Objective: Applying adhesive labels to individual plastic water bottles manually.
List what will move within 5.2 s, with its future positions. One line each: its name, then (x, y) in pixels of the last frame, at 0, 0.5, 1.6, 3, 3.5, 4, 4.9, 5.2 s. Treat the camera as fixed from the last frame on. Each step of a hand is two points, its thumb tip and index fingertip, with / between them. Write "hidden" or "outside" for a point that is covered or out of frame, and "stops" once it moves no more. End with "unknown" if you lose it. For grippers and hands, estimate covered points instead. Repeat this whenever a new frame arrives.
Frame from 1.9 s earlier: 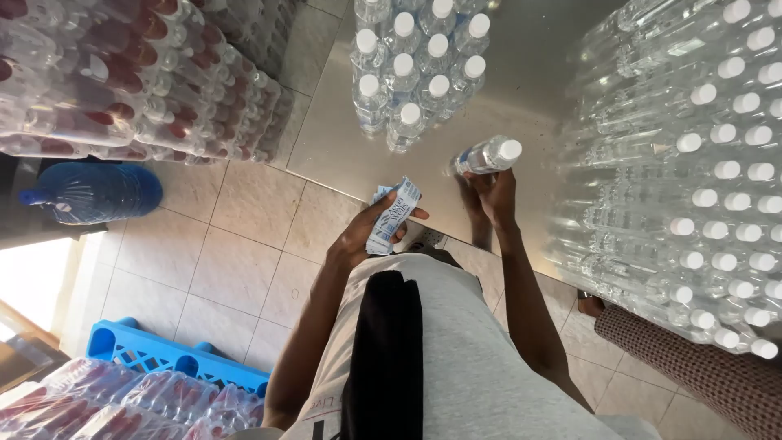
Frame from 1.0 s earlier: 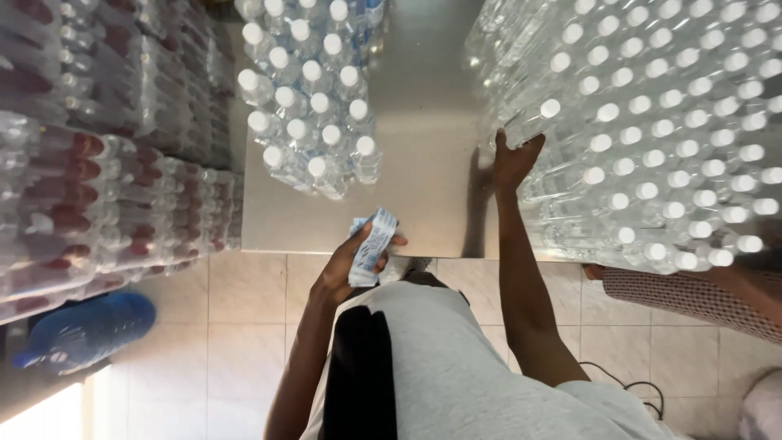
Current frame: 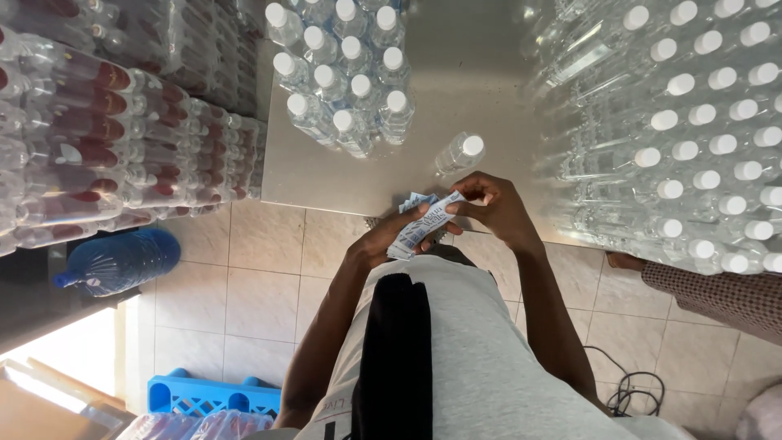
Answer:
stack of blue and white labels: (417, 227) (399, 218) (383, 220) (351, 225) (388, 215) (426, 216) (430, 215) (420, 214)
clear water bottle with white cap: (458, 156) (458, 156) (458, 154) (333, 162) stops
clear water bottle with white cap: hidden hidden hidden hidden (587, 156) (467, 167) (475, 163) (475, 163)
blue and white label sleeve: (437, 213) (465, 160) (452, 157) (339, 166) stops
blue and white label sleeve: hidden hidden hidden hidden hidden hidden (487, 192) (491, 159)
left hand: (430, 200)/(454, 215) (402, 196)/(430, 203) (381, 197)/(410, 200) (347, 199)/(373, 198) (389, 190)/(413, 196) (427, 191)/(455, 201) (434, 192)/(460, 203) (420, 191)/(448, 198)
right hand: (447, 214)/(450, 189) (483, 161)/(486, 150) (439, 172)/(466, 135) (526, 185)/(567, 181) (567, 154)/(597, 166) (452, 174)/(485, 157) (496, 175)/(496, 166) (506, 146)/(504, 140)

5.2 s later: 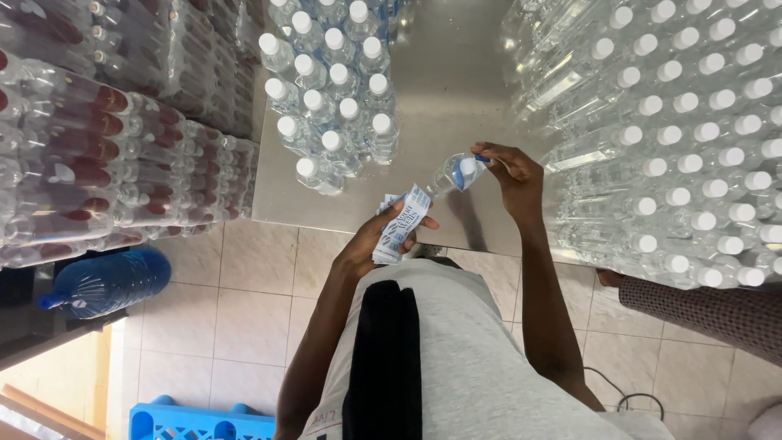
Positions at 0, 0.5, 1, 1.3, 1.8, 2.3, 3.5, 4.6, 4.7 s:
stack of blue and white labels: (402, 225) (395, 225) (383, 227) (371, 229) (341, 250) (339, 244) (405, 218) (384, 233) (383, 231)
clear water bottle with white cap: (453, 175) (453, 175) (451, 170) (452, 167) (425, 54) (398, 25) stops
blue and white label sleeve: (467, 170) (459, 163) (447, 173) (446, 171) (422, 68) (398, 37) stops
blue and white label sleeve: hidden hidden hidden hidden hidden hidden hidden (468, 166) (485, 165)
left hand: (401, 202)/(430, 209) (393, 201)/(421, 209) (381, 204)/(409, 209) (368, 205)/(397, 210) (334, 223)/(366, 230) (331, 222)/(358, 217) (410, 194)/(434, 211) (384, 207)/(416, 210) (383, 206)/(413, 208)
right hand: (483, 159)/(481, 154) (452, 190)/(477, 152) (439, 186)/(466, 158) (438, 186)/(460, 164) (410, 81)/(434, 57) (476, 66)/(501, 46) (448, 177)/(480, 156) (482, 158)/(484, 151) (482, 153)/(487, 148)

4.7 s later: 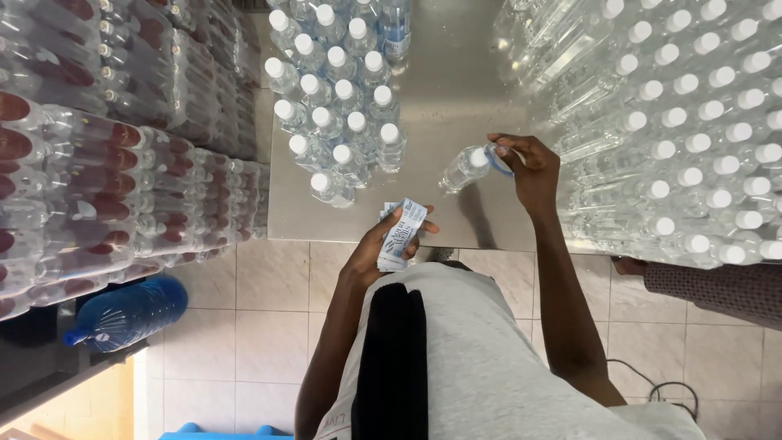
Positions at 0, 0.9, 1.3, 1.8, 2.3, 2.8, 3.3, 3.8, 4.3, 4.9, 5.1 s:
stack of blue and white labels: (401, 235) (401, 236) (391, 236) (389, 240) (370, 249) (378, 249) (410, 244) (449, 239) (480, 257) (459, 253) (443, 249)
clear water bottle with white cap: (464, 170) (464, 170) (464, 170) (464, 165) (405, 176) (378, 178) stops
clear water bottle with white cap: hidden hidden hidden hidden hidden hidden (559, 143) (478, 194) (475, 184) stops
blue and white label sleeve: (499, 159) (477, 160) (471, 160) (459, 169) (402, 180) (380, 183) stops
blue and white label sleeve: hidden hidden hidden hidden hidden hidden hidden hidden (498, 242) (508, 223) (501, 190)
left hand: (399, 210)/(428, 210) (397, 210)/(426, 209) (389, 211)/(418, 208) (383, 214)/(414, 211) (364, 225)/(394, 222) (377, 221)/(404, 224) (412, 216)/(438, 220) (456, 209)/(481, 220) (495, 232)/(514, 244) (465, 228)/(491, 243) (441, 230)/(469, 238)
right hand: (493, 149)/(498, 143) (472, 171)/(491, 152) (471, 178)/(490, 145) (457, 187)/(468, 164) (394, 195)/(415, 173) (536, 169)/(584, 160) (545, 135)/(586, 130) (483, 217)/(499, 188) (497, 244)/(503, 232) (515, 217)/(512, 202) (512, 177)/(512, 170)

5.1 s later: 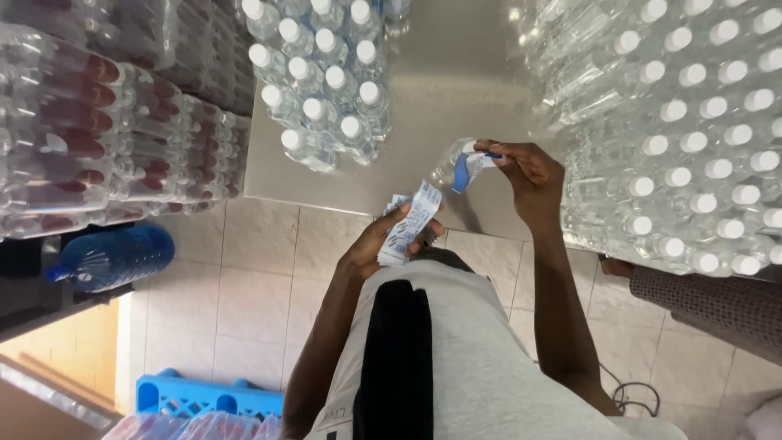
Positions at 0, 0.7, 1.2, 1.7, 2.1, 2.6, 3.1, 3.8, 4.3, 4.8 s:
stack of blue and white labels: (409, 224) (360, 235) (331, 244) (319, 248) (379, 240) (451, 241) (446, 242) (459, 246) (430, 236) (420, 245)
clear water bottle with white cap: (456, 163) (450, 164) (440, 165) (336, 170) stops
clear water bottle with white cap: hidden hidden hidden hidden (600, 227) (587, 221) (465, 184) stops
blue and white label sleeve: (472, 167) (453, 162) (434, 169) (342, 174) stops
blue and white label sleeve: hidden hidden hidden hidden hidden hidden hidden (503, 242) (499, 190) (480, 178)
left hand: (408, 203)/(438, 216) (358, 216)/(388, 224) (325, 225)/(356, 230) (310, 227)/(341, 229) (374, 219)/(403, 224) (455, 218)/(475, 235) (444, 219)/(474, 238) (474, 225)/(498, 236) (437, 213)/(461, 221) (423, 220)/(449, 229)
right hand: (488, 156)/(489, 148) (446, 180)/(482, 150) (425, 186)/(448, 163) (348, 191)/(373, 162) (549, 247)/(594, 251) (571, 224)/(616, 224) (455, 194)/(480, 162) (485, 228)/(488, 202) (491, 174)/(494, 165) (474, 194)/(488, 157)

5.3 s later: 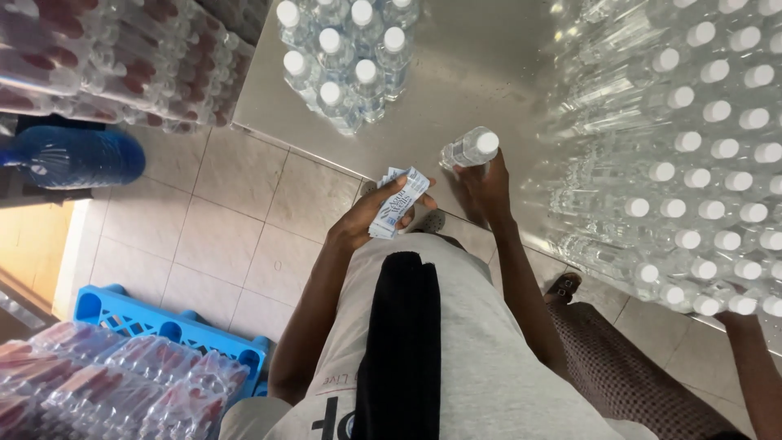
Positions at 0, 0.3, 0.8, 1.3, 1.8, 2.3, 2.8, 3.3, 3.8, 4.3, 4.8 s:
stack of blue and white labels: (398, 203) (379, 203) (354, 198) (410, 206) (436, 208) (435, 216) (442, 217) (416, 200) (408, 205) (382, 203) (355, 203)
clear water bottle with white cap: (469, 149) (469, 149) (404, 100) stops
clear water bottle with white cap: hidden hidden hidden (585, 211) (499, 171) (486, 159) (486, 159) (486, 159) (486, 159) (481, 152) (387, 136)
blue and white label sleeve: (463, 152) (461, 152) (403, 110) stops
blue and white label sleeve: hidden hidden hidden hidden hidden (462, 212) (474, 213) (504, 158) (493, 152) (471, 155) (387, 143)
left hand: (405, 176)/(430, 193) (380, 176)/(410, 186) (358, 168)/(383, 181) (428, 176)/(446, 202) (448, 179)/(473, 200) (451, 196)/(465, 219) (468, 194)/(479, 218) (430, 176)/(452, 187) (419, 180)/(442, 186) (386, 178)/(415, 183) (358, 176)/(384, 186)
right hand: (451, 166)/(484, 139) (445, 169)/(472, 143) (397, 132)/(412, 117) (552, 208)/(607, 231) (484, 170)/(523, 168) (459, 218)/(477, 184) (485, 209)/(501, 204) (514, 151)/(519, 145) (472, 171)/(517, 146) (453, 170)/(485, 153) (377, 163)/(401, 134)

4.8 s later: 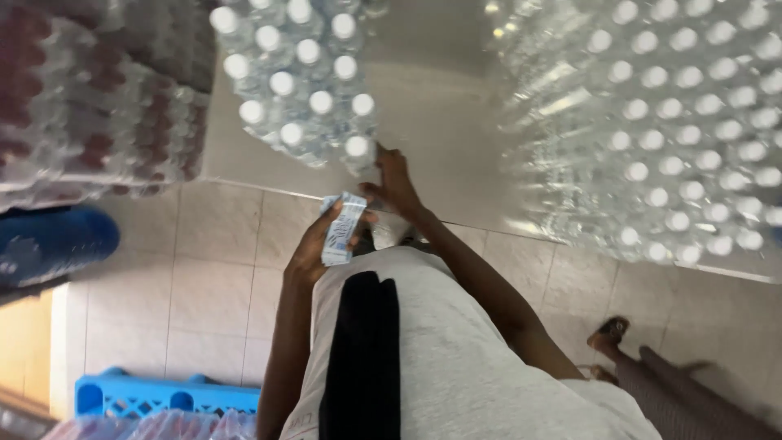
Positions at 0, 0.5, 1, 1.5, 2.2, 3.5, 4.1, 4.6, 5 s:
stack of blue and white labels: (342, 229) (369, 224) (412, 219) (427, 226) (435, 225) (418, 218) (400, 225) (380, 229) (368, 224)
clear water bottle with white cap: hidden (593, 234) (581, 222) (487, 182) (462, 167) (462, 167) (462, 167) (458, 161) (440, 157)
blue and white label sleeve: hidden hidden hidden hidden (445, 213) (473, 180) (470, 161) (450, 165) (431, 162)
left hand: (340, 202)/(367, 205) (372, 196)/(397, 200) (425, 195)/(442, 203) (439, 192)/(458, 216) (452, 198)/(471, 209) (424, 192)/(444, 201) (403, 198)/(427, 202) (379, 203)/(402, 208) (366, 198)/(389, 201)
right hand: (355, 184)/(371, 151) (545, 186)/(581, 176) (548, 207)/(585, 230) (469, 180)/(508, 173) (453, 211)/(454, 190) (487, 179)/(496, 166) (469, 176)/(483, 146) (441, 185)/(461, 156) (421, 182)/(435, 158)

